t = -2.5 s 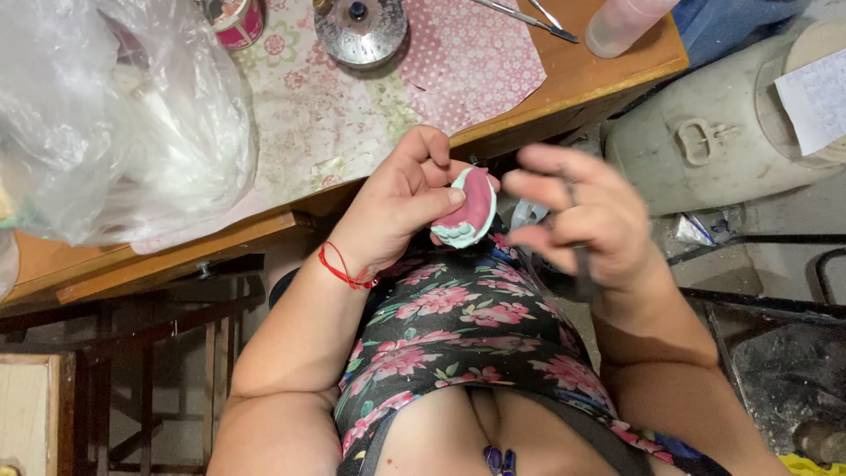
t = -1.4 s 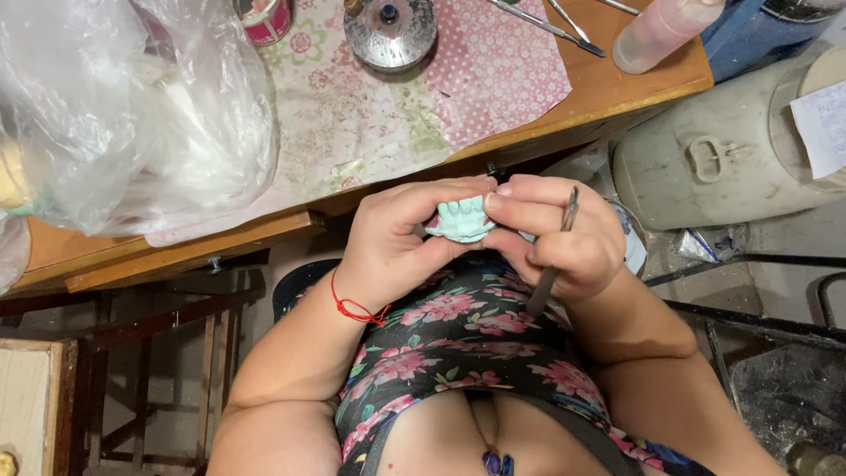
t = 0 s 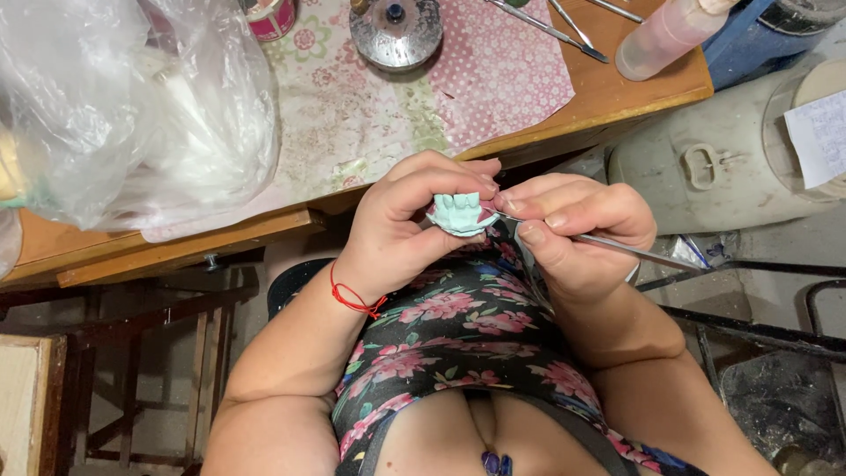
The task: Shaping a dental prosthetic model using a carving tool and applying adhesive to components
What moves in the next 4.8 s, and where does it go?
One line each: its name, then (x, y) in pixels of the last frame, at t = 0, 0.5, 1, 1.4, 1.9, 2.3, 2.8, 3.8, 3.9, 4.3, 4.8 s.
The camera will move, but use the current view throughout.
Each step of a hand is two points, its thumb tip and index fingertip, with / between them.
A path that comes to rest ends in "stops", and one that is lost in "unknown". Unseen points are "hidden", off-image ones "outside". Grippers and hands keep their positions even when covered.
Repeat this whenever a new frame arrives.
green dental cast with pink wax: (461, 214) (461, 211) (461, 211) (467, 212) (477, 190) (477, 179) (462, 194) (483, 194) (473, 188) (459, 166) (447, 161)
flat-handled steel scalpel: (601, 241) (587, 234) (596, 241) (588, 232) (623, 204) (567, 237) (629, 205) (592, 210) (626, 203) (683, 88) (568, 206)
pink plastic bottle alcohol torch: (670, 33) (670, 33) (670, 33) (670, 33) (670, 33) (670, 33) (670, 33) (670, 33) (670, 33) (679, 27) (524, 172)
left hand: (493, 235)/(486, 193) (491, 235)/(483, 192) (484, 244)/(481, 195) (486, 246)/(485, 201) (498, 215)/(493, 181) (471, 196)/(489, 188) (484, 224)/(467, 186) (500, 210)/(502, 170) (482, 192)/(484, 160) (457, 158)/(474, 145) (383, 122)/(439, 112)
right hand: (516, 226)/(552, 229) (507, 224)/(542, 227) (506, 236)/(540, 239) (515, 240)/(549, 242) (570, 206)/(573, 197) (496, 213)/(542, 225) (600, 177)/(608, 183) (518, 197)/(569, 186) (550, 139)/(600, 158) (633, 52)/(706, 58) (495, 201)/(569, 189)

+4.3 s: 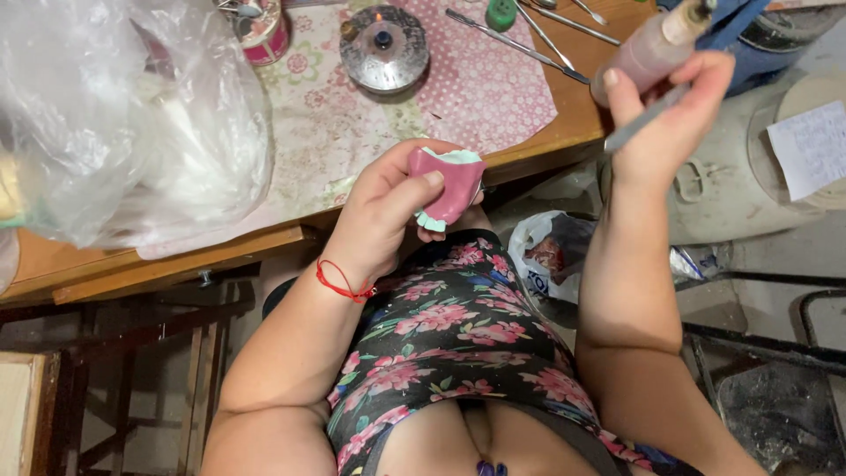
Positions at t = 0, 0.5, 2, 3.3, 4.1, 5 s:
green dental cast with pink wax: (446, 184) (432, 180) (444, 216) (445, 232) (440, 198) (422, 183)
flat-handled steel scalpel: (658, 108) (551, 222) (614, 219) (536, 255) (565, 254) (573, 202)
pink plastic bottle alcohol torch: (652, 53) (508, 189) (634, 53) (634, 53) (634, 53) (529, 166)
left hand: (443, 177)/(460, 164) (369, 144)/(425, 133) (447, 201)/(457, 188) (445, 211)/(455, 196) (449, 202)/(449, 173) (445, 237)/(418, 146)
right hand: (611, 75)/(678, 81) (482, 217)/(551, 205) (585, 180)/(593, 163) (485, 234)/(513, 244) (532, 222)/(557, 231) (509, 208)/(572, 183)

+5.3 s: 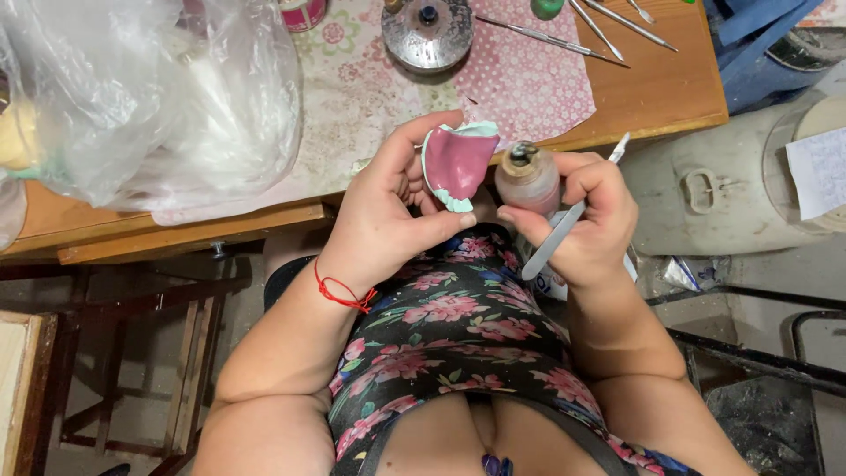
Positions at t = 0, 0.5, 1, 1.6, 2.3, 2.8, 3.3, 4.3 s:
green dental cast with pink wax: (459, 164) (461, 169) (459, 173) (456, 181) (456, 186) (452, 189) (454, 189) (460, 183)
flat-handled steel scalpel: (575, 212) (565, 224) (649, 182) (748, 160) (534, 238) (522, 240) (538, 234) (569, 246)
pink plastic bottle alcohol torch: (527, 180) (515, 189) (625, 130) (680, 54) stops
left hand: (478, 219)/(458, 122) (482, 220)/(463, 137) (471, 231)/(464, 133) (475, 208)/(461, 150) (467, 207)/(461, 157) (456, 204)/(453, 160) (462, 207)/(454, 161) (482, 211)/(468, 157)
right hand: (502, 212)/(573, 204) (491, 211)/(557, 214) (585, 155)/(655, 163) (783, 146)/(786, 81) (484, 210)/(513, 220) (480, 211)/(506, 230) (490, 215)/(519, 230) (515, 224)/(539, 238)

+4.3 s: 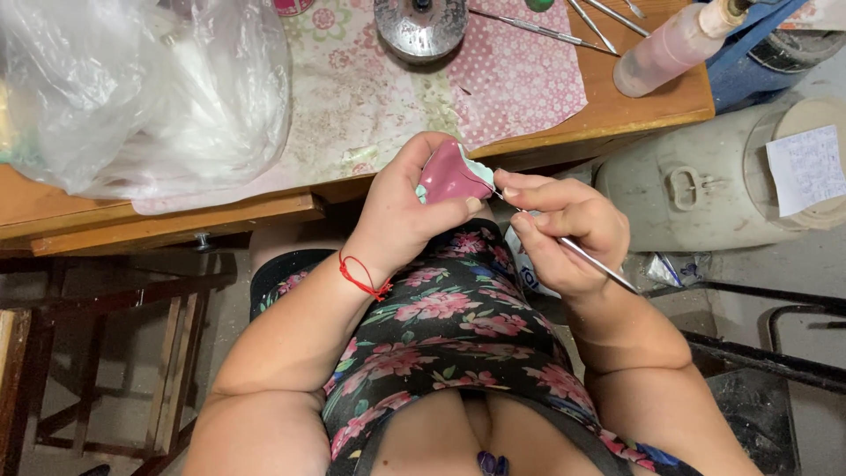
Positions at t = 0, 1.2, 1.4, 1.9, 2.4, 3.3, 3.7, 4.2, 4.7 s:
green dental cast with pink wax: (453, 176) (470, 170) (466, 165) (450, 163) (447, 159) (466, 181) (462, 179) (463, 173) (465, 184)
flat-handled steel scalpel: (562, 239) (699, 94) (678, 123) (567, 200) (564, 204) (673, 153) (538, 228) stops
pink plastic bottle alcohol torch: (674, 49) (683, 44) (676, 62) (510, 178) (508, 182) (675, 45) stops
left hand: (475, 204)/(461, 150) (469, 191)/(471, 147) (475, 200)/(475, 140) (478, 206)/(467, 134) (473, 206)/(458, 131) (455, 178)/(471, 159) (458, 186)/(466, 151) (454, 178)/(466, 146) (460, 172)/(478, 154)
right hand: (508, 217)/(532, 231) (651, 58)/(717, 72) (631, 83)/(699, 99) (479, 204)/(550, 205) (485, 203)/(545, 209) (705, 180)/(697, 99) (496, 201)/(505, 197) (495, 203)/(518, 210) (490, 193)/(511, 208)

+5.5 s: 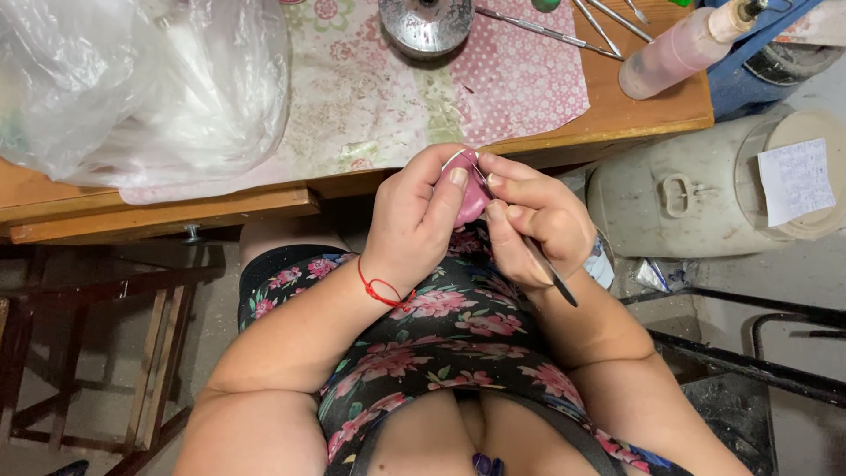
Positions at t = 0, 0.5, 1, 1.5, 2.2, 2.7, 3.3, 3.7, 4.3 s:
green dental cast with pink wax: (465, 188) (464, 187) (460, 181) (472, 188) (453, 169) (453, 182) (468, 207) stops
flat-handled steel scalpel: (524, 237) (523, 243) (528, 251) (614, 199) (627, 217) (663, 252) (569, 221) (568, 213) (602, 229)
left hand: (455, 167)/(477, 154) (453, 166)/(475, 154) (451, 165)/(467, 150) (467, 172)/(482, 157) (429, 154)/(446, 141) (453, 180)/(451, 154) (467, 200)/(455, 170) (475, 203)/(489, 174) (462, 204)/(479, 185)
right hand: (484, 202)/(501, 221) (486, 205)/(502, 225) (478, 206)/(493, 228) (564, 162)/(545, 151) (566, 182)/(624, 201) (638, 237)/(662, 241) (491, 216)/(555, 211) (484, 236)/(542, 211) (624, 219)/(543, 168)

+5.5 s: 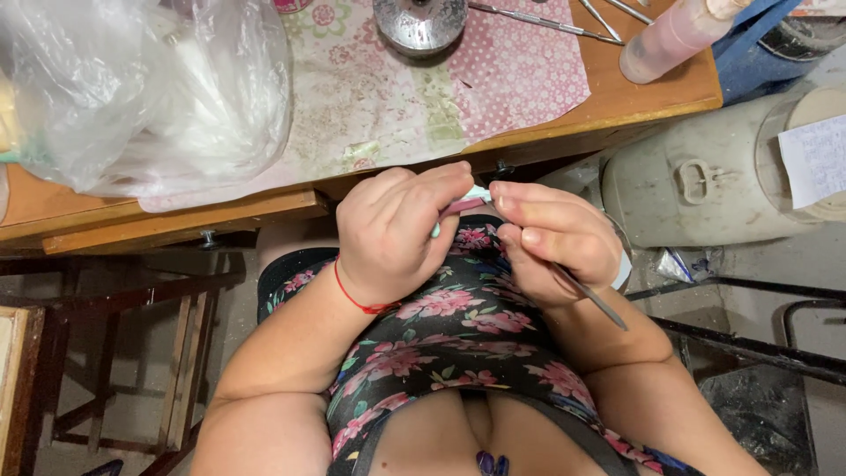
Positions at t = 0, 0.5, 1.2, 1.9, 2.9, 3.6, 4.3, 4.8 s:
green dental cast with pink wax: (464, 202) (456, 189) (460, 187) (389, 104) (379, 82) (371, 83) (365, 85) (372, 94)
flat-handled steel scalpel: (558, 268) (555, 213) (558, 197) (509, 56) (526, 44) (526, 44) hidden hidden
thin metal wax spatula: hidden hidden hidden outside hidden outside (508, 0) (509, 7)
left hand: (451, 199)/(474, 184) (451, 196)/(445, 156) (471, 202)/(469, 145) (382, 102)/(377, 63) (390, 117)/(375, 78) (388, 120)/(374, 82) (387, 126)/(364, 84) (394, 131)/(377, 90)
right hand: (495, 223)/(515, 240) (479, 201)/(515, 201) (489, 183)/(529, 181) (531, 82)/(526, 85) outside outside outside (510, 3)/outside

